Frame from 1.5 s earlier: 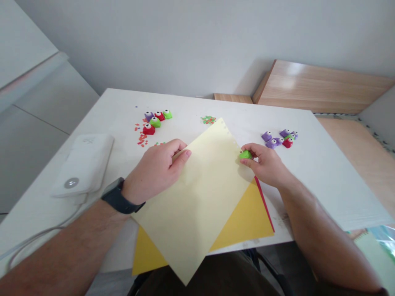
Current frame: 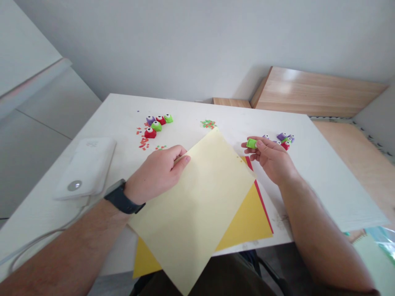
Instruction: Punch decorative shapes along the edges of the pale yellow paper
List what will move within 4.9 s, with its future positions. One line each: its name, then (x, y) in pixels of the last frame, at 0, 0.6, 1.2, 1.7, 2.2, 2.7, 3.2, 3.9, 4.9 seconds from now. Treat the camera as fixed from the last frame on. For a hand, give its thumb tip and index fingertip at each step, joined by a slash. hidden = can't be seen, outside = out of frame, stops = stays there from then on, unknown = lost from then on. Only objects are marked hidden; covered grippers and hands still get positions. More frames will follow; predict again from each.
pale yellow paper sheet: (195, 204) (194, 213) (195, 213) (194, 216) (193, 218) (193, 219) (192, 220) (196, 203) (197, 195)
green craft paper punch: (251, 144) (254, 142) (250, 144) (245, 141) (236, 138) (226, 128) (241, 139) (251, 140) (250, 147)
left hand: (189, 158)/(182, 166) (191, 163)/(186, 171) (191, 165)/(187, 172) (191, 164)/(187, 171) (191, 165)/(189, 170) (192, 165)/(190, 170) (192, 165)/(190, 171) (190, 156)/(184, 164) (186, 152)/(180, 160)
right hand: (255, 142)/(248, 140) (258, 136)/(253, 138) (253, 138)/(249, 141) (249, 136)/(245, 138) (238, 133)/(236, 136) (226, 120)/(226, 126) (244, 135)/(241, 134) (253, 135)/(250, 135) (250, 145)/(246, 142)

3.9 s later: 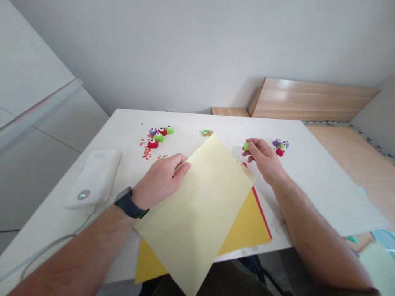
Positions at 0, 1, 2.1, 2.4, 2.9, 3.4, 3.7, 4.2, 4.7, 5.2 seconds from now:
pale yellow paper sheet: (196, 209) (197, 201) stops
green craft paper punch: (247, 147) (246, 154) (246, 153) (245, 155) (244, 158) stops
right hand: (248, 142)/(247, 142) (246, 152)/(242, 150) (245, 153)/(242, 149) (243, 156)/(240, 152) (242, 162)/(240, 154) (242, 163)/(238, 156) (242, 163)/(238, 158) stops

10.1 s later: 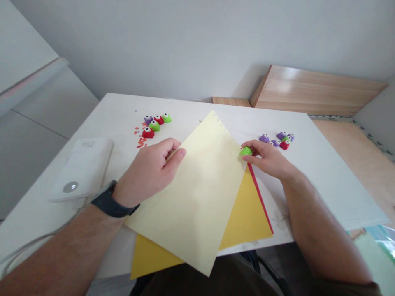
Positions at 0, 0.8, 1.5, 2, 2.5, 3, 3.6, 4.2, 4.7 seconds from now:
pale yellow paper sheet: (196, 191) (198, 194) (197, 190) (197, 191) (197, 191) (196, 188) (196, 187) (190, 200) (187, 207)
left hand: (185, 152)/(178, 159) (186, 153)/(180, 160) (186, 153)/(179, 161) (187, 153)/(180, 160) (185, 154)/(179, 160) (183, 152)/(176, 159) (182, 150)/(176, 158) (187, 152)/(184, 147) (184, 149)/(179, 151)
right hand: (244, 157)/(241, 150) (243, 158)/(241, 153) (244, 157)/(242, 151) (243, 157)/(241, 152) (244, 156)/(241, 150) (246, 153)/(244, 146) (245, 155)/(243, 149) (243, 160)/(240, 153) (241, 164)/(237, 157)

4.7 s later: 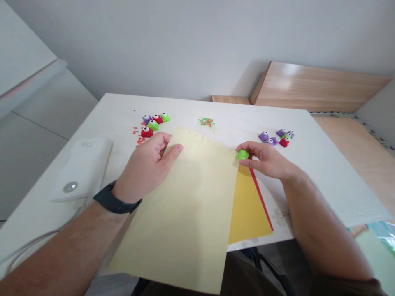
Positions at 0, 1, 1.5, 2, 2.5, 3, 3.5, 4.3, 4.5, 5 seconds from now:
green craft paper punch: (242, 155) (240, 157) (240, 156) (247, 140) (249, 137) (251, 136) (256, 137) (255, 140) (251, 140) (250, 138)
right hand: (240, 162)/(237, 155) (239, 164)/(235, 157) (238, 162)/(235, 156) (243, 145)/(243, 137) (248, 137)/(246, 134) (256, 133)/(251, 133) (260, 131)/(249, 135) (254, 130)/(251, 139) stops

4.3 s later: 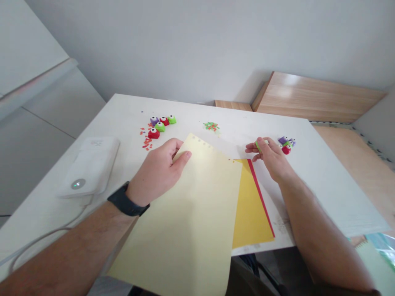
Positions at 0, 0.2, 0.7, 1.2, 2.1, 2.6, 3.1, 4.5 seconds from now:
green craft paper punch: (259, 146) (255, 146) (254, 144) (241, 138) (245, 137) (237, 131) (251, 144) (233, 136)
right hand: (259, 137)/(255, 145) (257, 138)/(252, 146) (256, 137)/(252, 144) (239, 129)/(239, 137) (241, 127)/(242, 136) (235, 121)/(235, 131) (249, 136)/(248, 147) (230, 129)/(231, 137)

